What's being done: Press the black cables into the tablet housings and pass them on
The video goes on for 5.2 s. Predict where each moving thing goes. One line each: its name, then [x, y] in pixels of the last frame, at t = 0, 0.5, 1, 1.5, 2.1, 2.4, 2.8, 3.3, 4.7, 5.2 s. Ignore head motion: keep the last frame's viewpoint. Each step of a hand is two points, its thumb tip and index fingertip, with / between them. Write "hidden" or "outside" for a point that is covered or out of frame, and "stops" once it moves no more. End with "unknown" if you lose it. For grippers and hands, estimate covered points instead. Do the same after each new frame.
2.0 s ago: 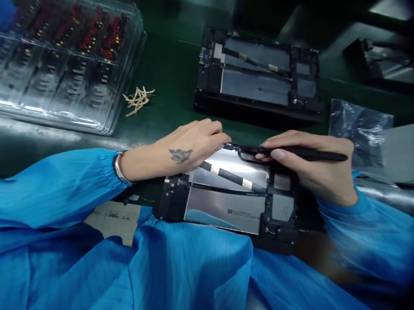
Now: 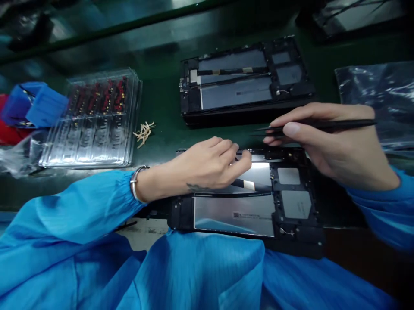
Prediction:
black tweezers: [317, 127] [351, 111] hidden hidden hidden outside outside hidden hidden hidden
black tablet housing: [246, 193] [276, 204] [241, 215] hidden hidden [306, 183] [325, 183] hidden [148, 96] [159, 54]
black foam pad: [249, 244] [249, 244] [249, 244] [249, 244] [249, 244] [249, 244] [249, 244] [249, 244] [169, 167] hidden
left hand: [237, 164]/[245, 156] [234, 156]/[232, 151] [234, 135]/[227, 136] [254, 71]/[257, 74] [231, 126]/[227, 139] [230, 126]/[228, 136] [229, 124]/[227, 135] [251, 105]/[240, 102] [75, 90]/[56, 57] unknown
right hand: [277, 126]/[274, 122] [346, 87]/[286, 113] [342, 168]/[321, 151] unknown

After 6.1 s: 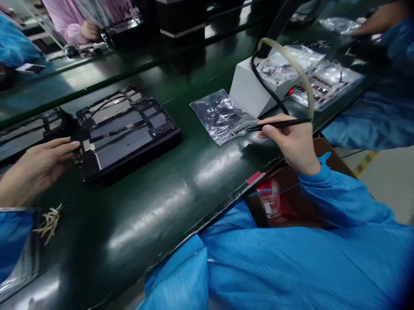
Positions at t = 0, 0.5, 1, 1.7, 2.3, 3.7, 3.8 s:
black tweezers: [278, 125] [259, 122] [259, 123] [266, 120] [262, 124] [279, 127] [285, 112]
left hand: [83, 151]/[84, 139] [87, 150]/[90, 144] [86, 151]/[95, 147] [96, 159]/[88, 144] [170, 153]/[181, 139] [222, 133]/[232, 127] [222, 133]/[232, 127]
right hand: [263, 126]/[259, 123] [245, 125]/[243, 125] [244, 127]/[241, 127] [252, 120]/[251, 123] [246, 127]/[245, 126] [258, 127]/[246, 117] [267, 114]/[254, 108]

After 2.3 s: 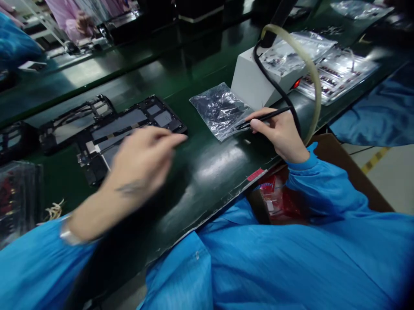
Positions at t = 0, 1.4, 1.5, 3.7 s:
black tweezers: [264, 118] [281, 121] [289, 105] outside
left hand: [167, 150]/[179, 135] [222, 129]/[233, 122] [222, 129]/[233, 122] [394, 171]/outside
right hand: [247, 122]/[246, 121] [259, 121]/[247, 111] [269, 107]/[256, 101] outside

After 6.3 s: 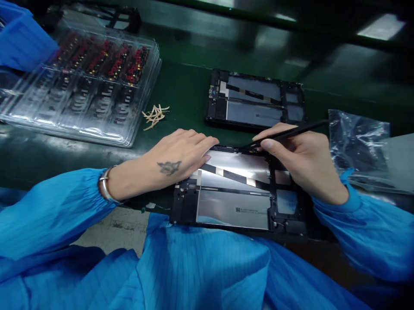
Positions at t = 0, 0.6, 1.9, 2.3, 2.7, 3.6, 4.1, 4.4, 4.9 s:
black tweezers: [283, 134] [284, 134] hidden hidden [321, 139] [301, 135] stops
clear plastic tray: [87, 84] [87, 84] [87, 84] [79, 87] hidden hidden hidden hidden hidden
left hand: [207, 156]/[212, 146] [208, 156]/[214, 145] [66, 92]/[72, 98] [92, 134]/[97, 133] unknown

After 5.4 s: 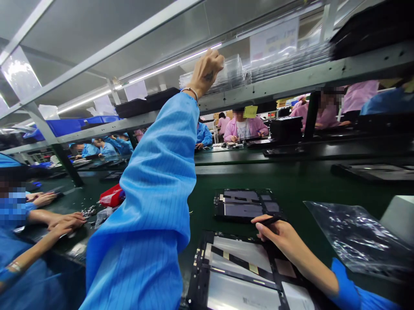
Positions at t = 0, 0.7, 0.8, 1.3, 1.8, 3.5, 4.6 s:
black tweezers: [270, 220] [269, 221] [269, 221] [281, 159] [261, 173] [285, 224] [287, 220]
clear plastic tray: [225, 71] [213, 46] [212, 43] [233, 73] [208, 165] [239, 215] [241, 214]
clear plastic tray: hidden [215, 58] [214, 55] [235, 79] [209, 173] [234, 66] [224, 78]
left hand: [222, 72]/[219, 67] [193, 51]/[194, 45] [190, 50]/[191, 44] [185, 123]/[203, 116] [197, 197]/[202, 207] [225, 60]/[221, 66] [241, 93]/[245, 81]
right hand: [255, 222]/[252, 224] [255, 221]/[252, 223] [255, 221]/[252, 223] [283, 130]/[256, 143] [250, 164]/[252, 175] [273, 209]/[277, 221] [276, 208]/[279, 219]

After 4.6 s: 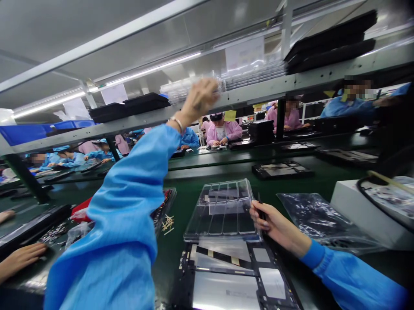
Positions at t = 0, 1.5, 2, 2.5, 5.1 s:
black tweezers: [261, 211] hidden hidden [273, 207] hidden

